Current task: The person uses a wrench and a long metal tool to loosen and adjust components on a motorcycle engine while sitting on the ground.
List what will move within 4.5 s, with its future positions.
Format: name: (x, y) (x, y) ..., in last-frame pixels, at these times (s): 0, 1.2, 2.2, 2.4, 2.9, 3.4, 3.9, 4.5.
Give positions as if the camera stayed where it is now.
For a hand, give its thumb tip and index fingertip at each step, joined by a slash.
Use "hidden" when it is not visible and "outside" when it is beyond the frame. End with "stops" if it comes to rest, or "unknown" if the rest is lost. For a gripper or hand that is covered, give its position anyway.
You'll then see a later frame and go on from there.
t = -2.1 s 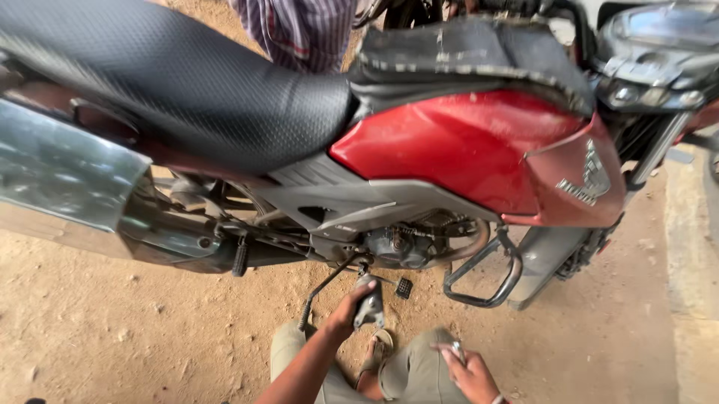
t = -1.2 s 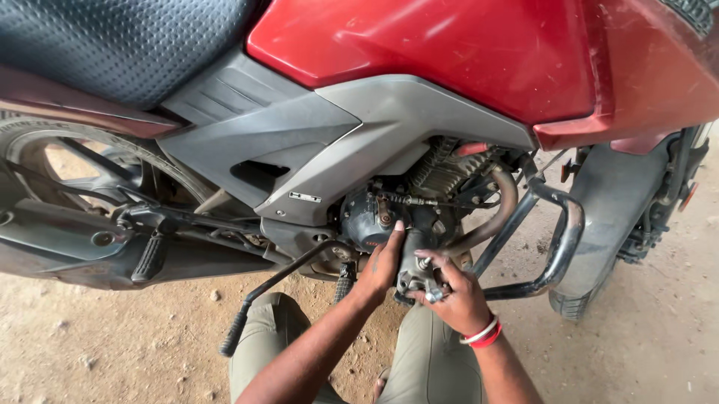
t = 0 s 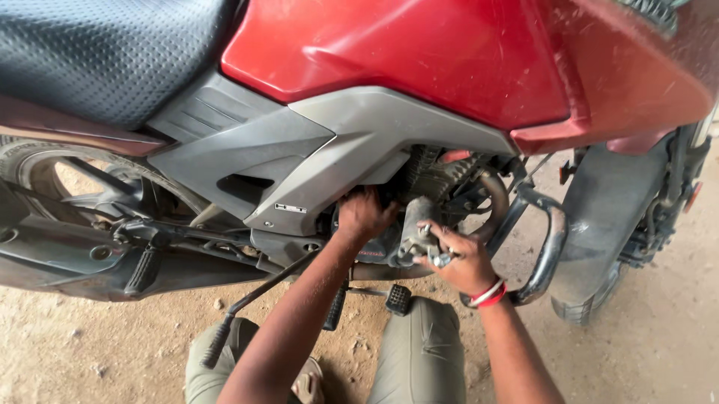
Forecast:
grey metal starter motor: (419, 230) (390, 197) (385, 192) (382, 192) (382, 196) hidden hidden hidden
silver ring wrench: (442, 259) (407, 189) (403, 183) (411, 177) (410, 186) (406, 180) (405, 208) (420, 189)
left hand: (395, 206)/(369, 177) (366, 185)/(372, 181) stops
right hand: (418, 260)/(421, 220) (387, 217)/(391, 181) (388, 203)/(393, 179) (390, 198)/(394, 187) (391, 191)/(396, 182) (395, 186)/(400, 196) (394, 185)/(396, 194) (406, 196)/(413, 202)

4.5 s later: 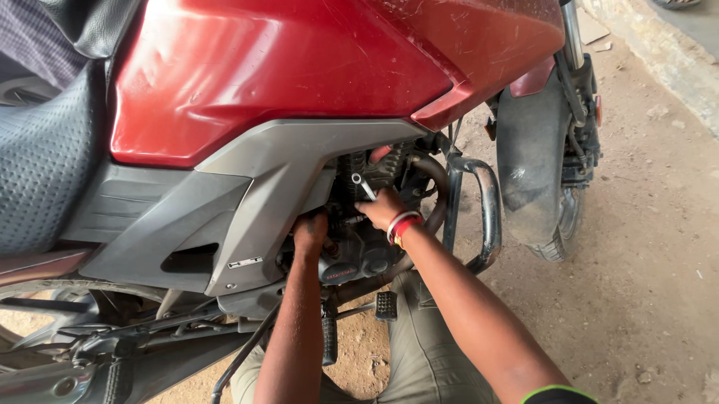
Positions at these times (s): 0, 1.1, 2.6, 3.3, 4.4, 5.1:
silver ring wrench: (367, 190) (348, 200) (355, 231) (329, 322) (344, 217) (333, 221)
left hand: (320, 205)/(314, 196) (330, 214)/(320, 199) (328, 262)/(339, 246) (354, 293)/(363, 278) (333, 289)/(335, 314) (328, 289)/(332, 315)
right hand: (357, 201)/(367, 204) (345, 207)/(354, 201) (362, 233)/(368, 248) (335, 312)/(320, 283) (366, 217)/(352, 213) (354, 245)/(341, 226)

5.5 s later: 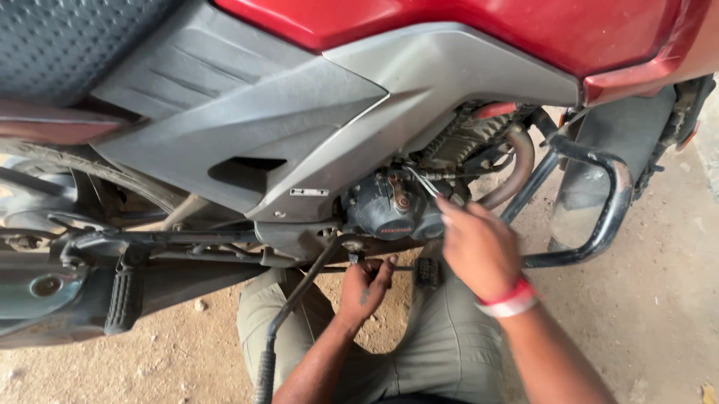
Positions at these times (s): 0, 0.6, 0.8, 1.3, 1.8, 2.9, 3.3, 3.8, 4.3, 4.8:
silver ring wrench: (433, 190) (436, 185) (464, 202) (423, 283) (413, 303) (380, 309) (379, 309) stops
left hand: (394, 256)/(389, 283) (392, 257)/(388, 280) (378, 251)/(386, 270) (397, 257)/(435, 258) (412, 269)/(435, 260) (383, 275)/(402, 278) stops
right hand: (451, 220)/(441, 193) (454, 217)/(446, 187) (478, 241)/(470, 221) (445, 314)/(438, 289) (440, 293)/(437, 272) (433, 152)/(432, 146) (426, 152)/(428, 145) (428, 157)/(434, 148) (423, 151)/(431, 144) (421, 152)/(426, 142)

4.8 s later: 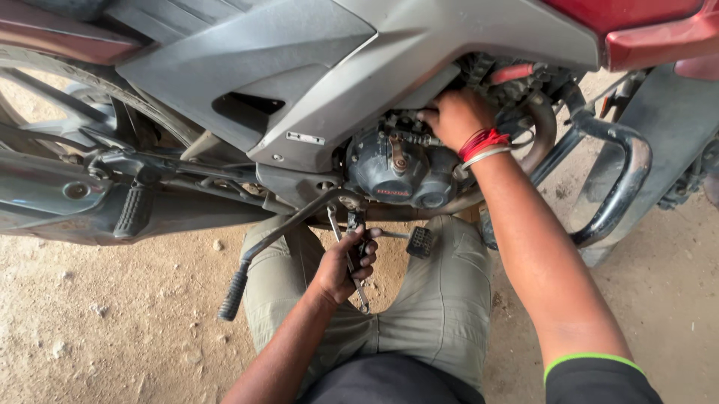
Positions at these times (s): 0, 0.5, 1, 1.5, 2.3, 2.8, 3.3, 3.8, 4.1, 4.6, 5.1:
silver ring wrench: (348, 259) (373, 255) (431, 181) (425, 161) (357, 279) (343, 276) (340, 271) stops
left hand: (358, 229)/(378, 235) (368, 225)/(389, 232) (353, 222)/(374, 254) (338, 236)/(354, 267) (351, 235)/(360, 265) (340, 241)/(340, 276) (337, 239)/(342, 273) stops
right hand: (419, 116)/(426, 107) (394, 330)/(392, 283) (440, 248)/(433, 254) (429, 201)/(429, 216) (424, 245)/(400, 219) (423, 118)/(428, 114) (419, 120)/(426, 116) (421, 115)/(426, 109) (418, 112)/(430, 110) (417, 115)/(432, 114) (422, 117)/(428, 110)

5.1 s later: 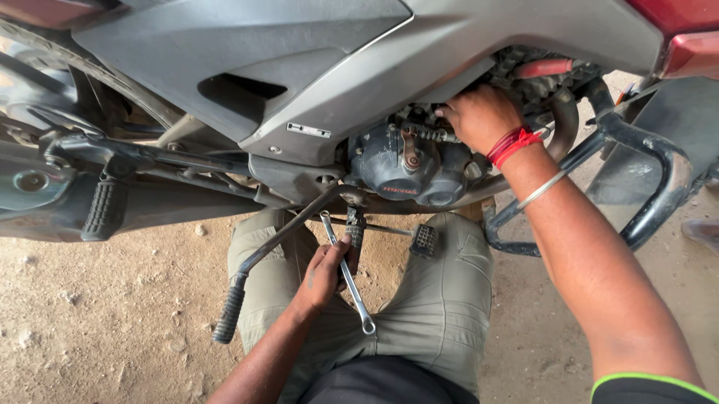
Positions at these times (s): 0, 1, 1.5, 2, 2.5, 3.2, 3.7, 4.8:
right hand: (440, 113)/(447, 106) (435, 113)/(446, 107) (440, 121)/(440, 117) (437, 122)/(438, 113) (434, 116)/(445, 110) (442, 121)/(437, 113) (440, 113)/(449, 105) (426, 112)/(441, 105)

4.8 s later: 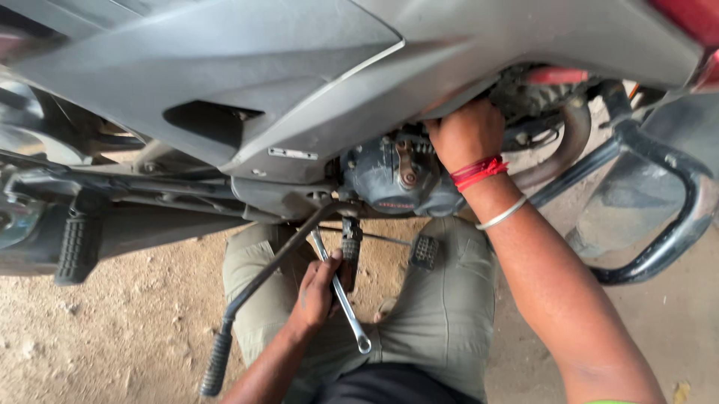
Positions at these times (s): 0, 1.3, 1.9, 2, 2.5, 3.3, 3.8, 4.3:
silver ring wrench: (340, 292) (343, 280) (344, 277) (344, 277) (340, 281) stops
right hand: (424, 107)/(441, 98) (427, 121)/(444, 108) (425, 120)/(447, 108) (428, 119)/(446, 105) (453, 114)/(456, 102) (442, 118)/(446, 109) stops

